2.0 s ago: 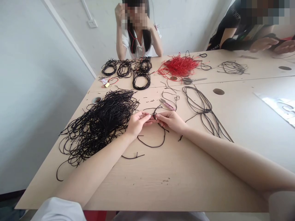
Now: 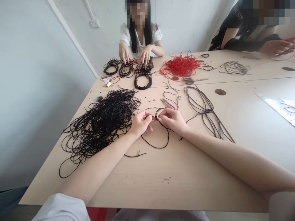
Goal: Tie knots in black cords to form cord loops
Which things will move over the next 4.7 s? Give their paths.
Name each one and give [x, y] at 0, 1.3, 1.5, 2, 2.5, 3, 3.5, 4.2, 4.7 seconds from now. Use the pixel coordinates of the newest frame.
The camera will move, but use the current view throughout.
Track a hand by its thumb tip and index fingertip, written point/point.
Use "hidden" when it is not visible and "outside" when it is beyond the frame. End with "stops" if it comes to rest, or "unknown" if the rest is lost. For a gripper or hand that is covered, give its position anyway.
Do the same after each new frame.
left hand: [153, 116]/[152, 118] [156, 120]/[156, 122] [155, 120]/[156, 125] [157, 121]/[156, 127] [154, 117]/[156, 121] [155, 118]/[156, 121] [154, 117]/[154, 122] [158, 119]/[156, 124] [157, 119]/[157, 124]
right hand: [161, 117]/[161, 119] [159, 119]/[159, 121] [158, 119]/[159, 121] [160, 122]/[160, 123] [161, 117]/[158, 118] [161, 121]/[160, 122] [161, 116]/[161, 118] [164, 111]/[160, 110] [161, 115]/[157, 115]

